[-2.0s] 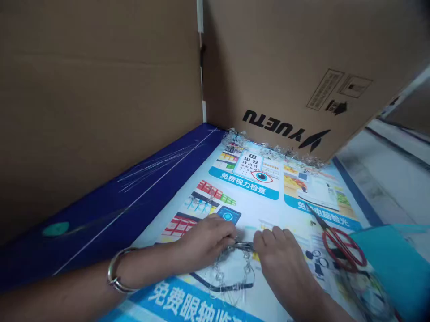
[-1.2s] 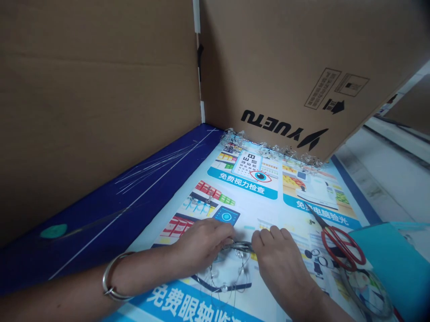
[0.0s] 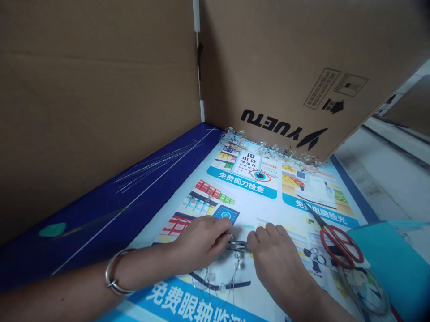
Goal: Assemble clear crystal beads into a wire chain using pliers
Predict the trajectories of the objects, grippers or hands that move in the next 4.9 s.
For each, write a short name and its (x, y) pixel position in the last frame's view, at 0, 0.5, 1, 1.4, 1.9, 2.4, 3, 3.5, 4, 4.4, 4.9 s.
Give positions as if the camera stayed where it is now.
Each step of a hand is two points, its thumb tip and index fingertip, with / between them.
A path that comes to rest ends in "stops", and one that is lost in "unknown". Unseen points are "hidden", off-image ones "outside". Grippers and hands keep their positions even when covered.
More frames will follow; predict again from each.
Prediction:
metal needle-nose pliers: (243, 246) (240, 247) (241, 246) (240, 246) (240, 246) (240, 246) (244, 246) (248, 253) (245, 248) (248, 249) (249, 249)
crystal bead wire chain: (222, 267) (222, 268) (223, 267) (224, 267) (224, 267) (224, 267) (225, 268) (225, 270) (229, 266) stops

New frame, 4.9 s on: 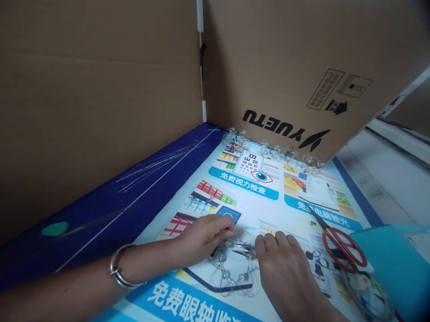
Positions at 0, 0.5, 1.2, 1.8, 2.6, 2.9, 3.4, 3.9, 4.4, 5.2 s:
crystal bead wire chain: (232, 266) (233, 265) (230, 268) (233, 269) (227, 269) (228, 263) (233, 270) (237, 274) (231, 274) (221, 269)
left hand: (230, 231)/(228, 239) (230, 231)/(228, 238) (232, 230)/(229, 239) (231, 235)/(228, 240) (228, 236)/(228, 238) (228, 236)/(230, 239) (230, 252)/(236, 258) (233, 257)/(235, 259) (232, 239)/(228, 244) (226, 234)/(225, 240)
right hand: (268, 254)/(261, 252) (269, 251)/(262, 245) (269, 255)/(261, 252) (267, 255)/(260, 252) (265, 258)/(258, 256) (272, 249)/(266, 248) (266, 249)/(261, 249) (268, 253)/(262, 253) (267, 252)/(260, 250) (261, 250)/(253, 242)

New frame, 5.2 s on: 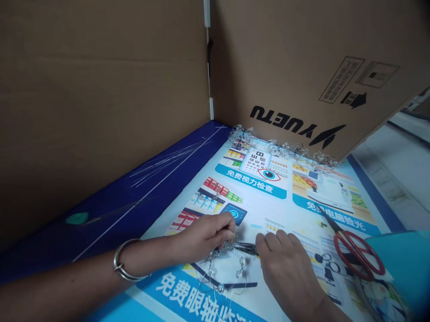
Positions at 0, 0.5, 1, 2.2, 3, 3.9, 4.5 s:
metal needle-nose pliers: (252, 249) (264, 242) (249, 254) stops
right hand: (267, 250)/(258, 241) (273, 245)/(266, 234) (264, 255)/(255, 244) (267, 253)/(257, 240) (264, 256)/(256, 242) (268, 254)/(261, 246) (268, 256)/(261, 254)

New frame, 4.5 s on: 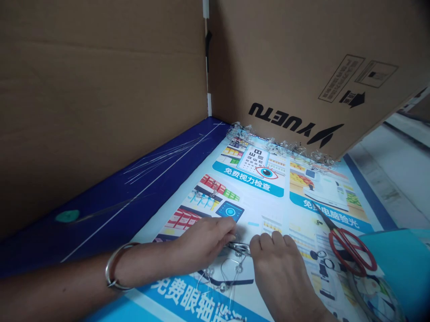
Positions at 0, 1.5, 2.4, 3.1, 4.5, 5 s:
crystal bead wire chain: (224, 268) (225, 264) (226, 264) (232, 265) (225, 269) (224, 272)
left hand: (231, 234)/(229, 239) (233, 232)/(231, 240) (234, 233)/(230, 242) (231, 231)/(230, 241) (237, 243)/(232, 248) (234, 239)/(231, 245)

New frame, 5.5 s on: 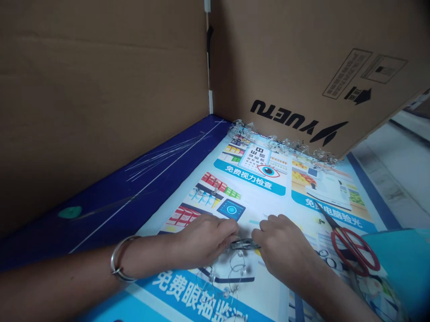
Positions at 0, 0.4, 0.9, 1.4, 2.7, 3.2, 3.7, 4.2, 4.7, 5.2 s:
left hand: (231, 236)/(229, 238) (230, 237)/(229, 240) (224, 240)/(228, 243) (227, 236)/(228, 242) (227, 240)/(227, 243) (228, 242)/(229, 247) stops
right hand: (264, 244)/(261, 248) (263, 244)/(260, 249) (266, 248)/(260, 253) (265, 248)/(261, 252) (264, 252)/(261, 255) stops

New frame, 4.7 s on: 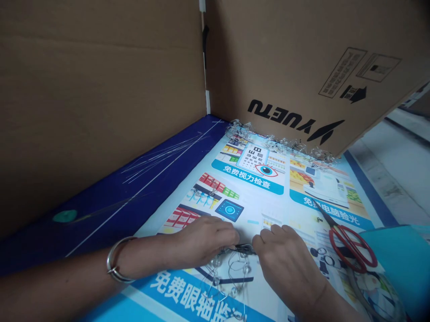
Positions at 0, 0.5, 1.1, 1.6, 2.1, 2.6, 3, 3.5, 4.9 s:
metal needle-nose pliers: (248, 250) (249, 249) (254, 246) (252, 247) (259, 246) (251, 247) (248, 246) (247, 246) (252, 250)
crystal bead wire chain: (230, 272) (230, 271) (233, 267) (234, 269) (229, 266) (230, 267) (228, 266) (223, 265) (216, 266)
left hand: (224, 241)/(229, 249) (224, 242)/(230, 250) (230, 240)/(230, 246) (231, 242)/(231, 246) (230, 236)/(227, 239) (231, 233)/(226, 236) (232, 234)/(227, 237) (231, 232)/(226, 235) (232, 239)/(228, 243)
right hand: (266, 250)/(263, 255) (266, 252)/(261, 257) (274, 253)/(268, 255) (272, 252)/(266, 254) (277, 250)/(271, 253) (269, 253)/(263, 253) (267, 252)/(260, 252) (264, 249)/(259, 253) (261, 250)/(262, 257)

